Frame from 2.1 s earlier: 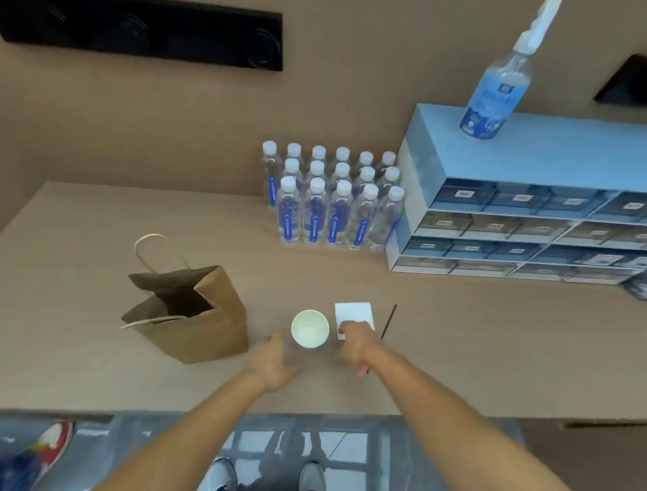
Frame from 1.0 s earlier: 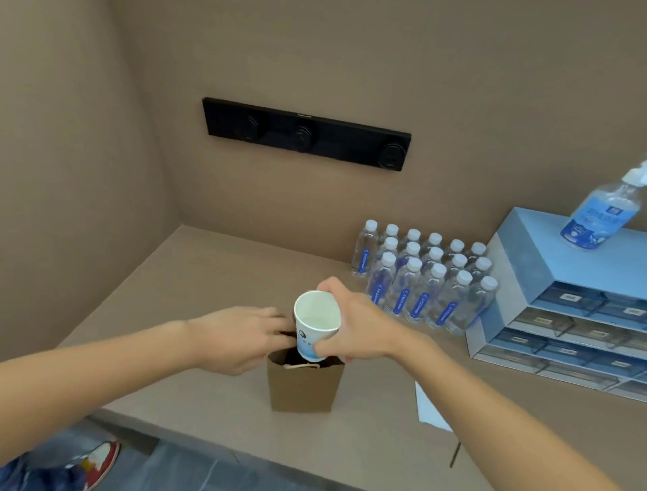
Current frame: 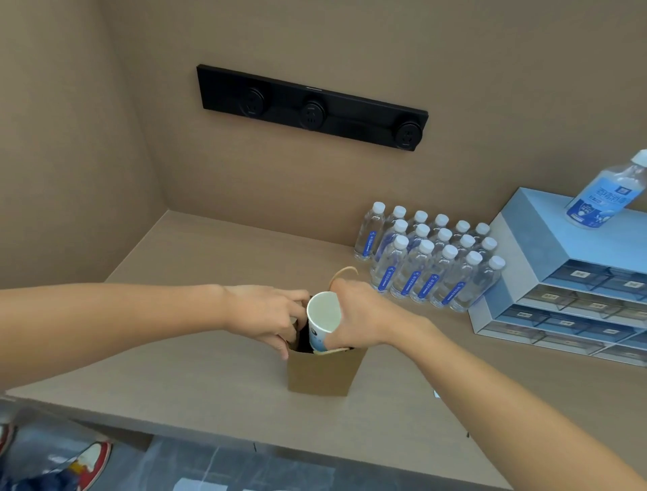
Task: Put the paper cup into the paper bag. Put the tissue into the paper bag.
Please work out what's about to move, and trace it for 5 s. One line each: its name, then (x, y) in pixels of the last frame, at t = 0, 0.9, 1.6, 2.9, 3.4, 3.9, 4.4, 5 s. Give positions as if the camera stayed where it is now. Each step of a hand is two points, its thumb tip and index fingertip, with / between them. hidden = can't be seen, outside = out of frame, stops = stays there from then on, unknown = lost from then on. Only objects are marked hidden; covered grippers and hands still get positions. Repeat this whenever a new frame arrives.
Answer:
white paper cup: (323, 320) hidden (320, 352) stops
brown paper bag: (325, 362) (330, 350) stops
white tissue: (437, 395) (437, 395) (437, 395) (405, 351) (332, 323) hidden hidden (333, 332)
left hand: (291, 353)/(286, 341) (303, 350)/(301, 337) (300, 320)/(309, 302) (266, 358)/(247, 342) stops
right hand: (325, 342)/(338, 306) (318, 358)/(315, 352) (369, 298)/(353, 304) (408, 343)/(404, 344) (346, 323)/(344, 316) (332, 325)/(329, 330) (331, 326)/(329, 323) (422, 297)/(424, 303)

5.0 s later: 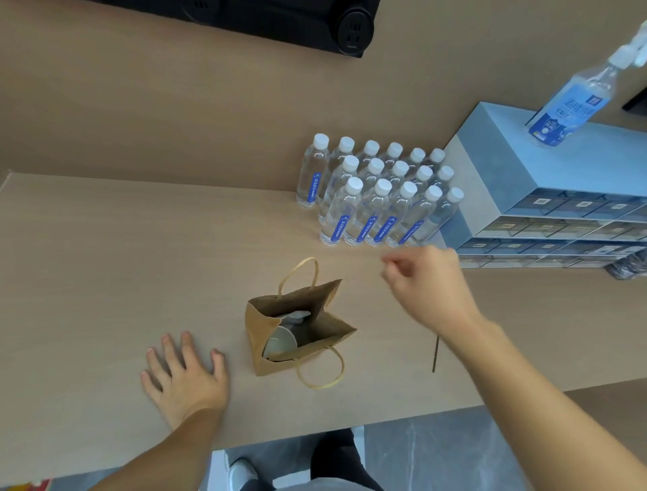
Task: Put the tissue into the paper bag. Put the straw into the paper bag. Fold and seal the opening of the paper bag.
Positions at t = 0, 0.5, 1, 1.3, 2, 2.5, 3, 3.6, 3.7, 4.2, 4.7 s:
brown paper bag: (293, 329) (293, 329) (293, 329) (293, 329) (293, 329) (293, 329) (292, 334) (293, 337) (290, 339) (287, 342) (281, 305)
thin dark straw: (436, 353) (434, 329) (408, 330) (392, 315) (302, 312) (302, 331) hidden hidden hidden hidden hidden
left hand: (213, 355)/(185, 340) (212, 354)/(183, 339) (211, 355)/(184, 340) (212, 354)/(184, 340) (211, 352)/(184, 339) (218, 347)/(209, 332) (266, 346)/(281, 324) (253, 337)/(270, 326) (263, 333)/(270, 312) (275, 345)/(274, 330) (257, 288)/(263, 293)
right hand: (394, 265)/(396, 270) (422, 349)/(430, 354) (408, 353)/(409, 359) (388, 341)/(391, 351) (329, 296)/(329, 294) (367, 314)/(366, 303) (321, 332)/(316, 315) (319, 335)/(318, 316) (311, 332)/(312, 309) (306, 339)/(305, 327) (306, 291)/(300, 286)

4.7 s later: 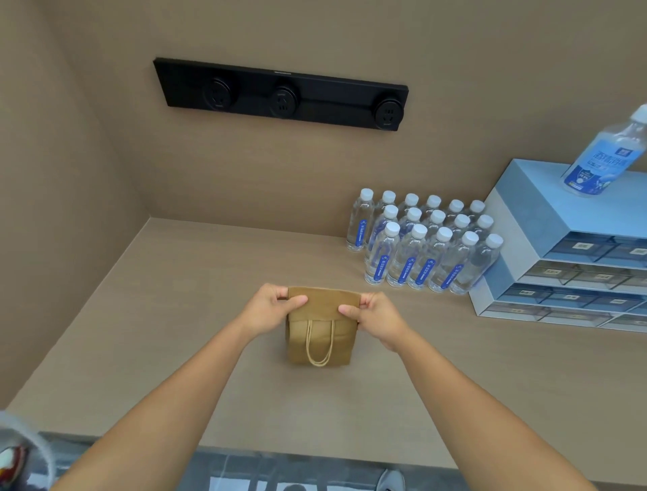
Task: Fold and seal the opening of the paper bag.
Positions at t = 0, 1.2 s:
brown paper bag: (321, 326) (325, 301)
left hand: (301, 303)/(306, 309) (306, 283)/(309, 270)
right hand: (341, 311)/(337, 307) (361, 289)/(353, 280)

